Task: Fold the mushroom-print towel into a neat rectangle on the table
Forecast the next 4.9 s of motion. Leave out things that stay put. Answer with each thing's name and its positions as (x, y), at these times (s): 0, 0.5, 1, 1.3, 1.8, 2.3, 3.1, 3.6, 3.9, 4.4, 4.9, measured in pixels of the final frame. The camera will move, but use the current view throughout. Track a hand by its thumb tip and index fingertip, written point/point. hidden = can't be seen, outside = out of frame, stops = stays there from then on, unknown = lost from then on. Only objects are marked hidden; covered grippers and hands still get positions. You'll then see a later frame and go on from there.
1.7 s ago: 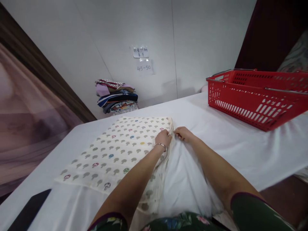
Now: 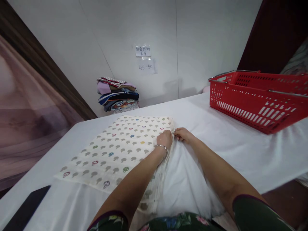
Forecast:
cream mushroom-print towel: (124, 148) (124, 148) (123, 149) (123, 148) (126, 149) (128, 152) (129, 151) (129, 154) (127, 153) (124, 152) (116, 156)
left hand: (171, 134)/(170, 135) (173, 134)/(172, 135) (168, 133)/(169, 134) (174, 135)/(173, 136) (169, 146)/(167, 146) (159, 203)/(153, 196) (160, 197)/(160, 196) (159, 212)/(157, 211) (160, 222)/(157, 209) (149, 212)/(151, 210) (147, 216)/(147, 217)

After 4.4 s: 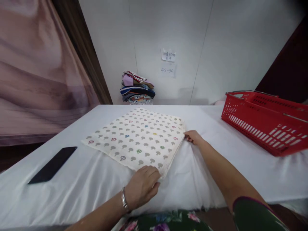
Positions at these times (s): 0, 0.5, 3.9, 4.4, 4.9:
cream mushroom-print towel: (141, 135) (137, 135) (127, 131) (124, 135) (124, 132)
left hand: (158, 184)/(159, 183) (156, 186)/(155, 187) (91, 132)/(92, 133) (86, 138)/(88, 140) (89, 139)/(87, 140)

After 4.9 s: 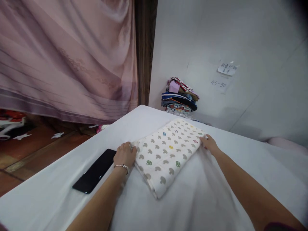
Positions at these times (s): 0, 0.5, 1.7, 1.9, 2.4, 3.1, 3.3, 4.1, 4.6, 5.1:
cream mushroom-print towel: (167, 149) (170, 149) (204, 176) (205, 177) (206, 180) (204, 182) (205, 181) (202, 185) stops
left hand: (134, 147)/(131, 145) (139, 148)/(137, 145) (164, 178)/(167, 163) (165, 177)/(166, 164) (164, 180)/(167, 167) (164, 194)/(168, 183) (162, 192)/(166, 185) (166, 186)/(164, 188) (168, 188)/(166, 189) (169, 190)/(167, 190)
right hand: (201, 137)/(205, 134) (203, 139)/(212, 132) outside/(229, 218) outside/(215, 212) outside/(228, 219) outside outside (186, 155)/(181, 155) stops

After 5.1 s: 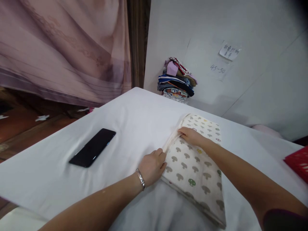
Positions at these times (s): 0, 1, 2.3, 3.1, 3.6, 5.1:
cream mushroom-print towel: (194, 159) (194, 159) (194, 159) (193, 155) (192, 155) (191, 150)
left hand: (164, 163)/(163, 164) (165, 164)/(164, 163) (161, 162)/(160, 156) (161, 162)/(158, 162) stops
right hand: (182, 135)/(178, 135) (184, 136)/(181, 136) (178, 135)/(176, 136) (187, 123)/(183, 124) (186, 119)/(183, 119) (197, 121)/(199, 117)

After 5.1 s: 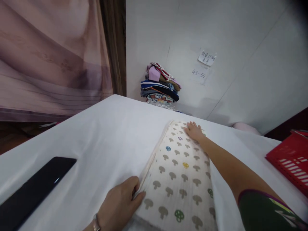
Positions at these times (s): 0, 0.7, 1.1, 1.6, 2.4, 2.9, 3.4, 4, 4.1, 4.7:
cream mushroom-print towel: (179, 167) (181, 169) (185, 174) (191, 178) (190, 183) (184, 177) (188, 182) (193, 192) (196, 202) (190, 198)
left hand: (141, 193)/(135, 197) (143, 191)/(135, 196) (146, 192)/(136, 195) (146, 192)/(137, 193) (140, 186)/(134, 188) (139, 187)/(135, 184) (137, 188)/(134, 185) (143, 212)/(143, 204) outside/(145, 222) (166, 168)/(160, 169)
right hand: (184, 128)/(186, 124) (198, 150)/(197, 144) (211, 203)/(204, 181) outside outside (198, 215)/(192, 184) outside outside outside (203, 220)/(194, 196)

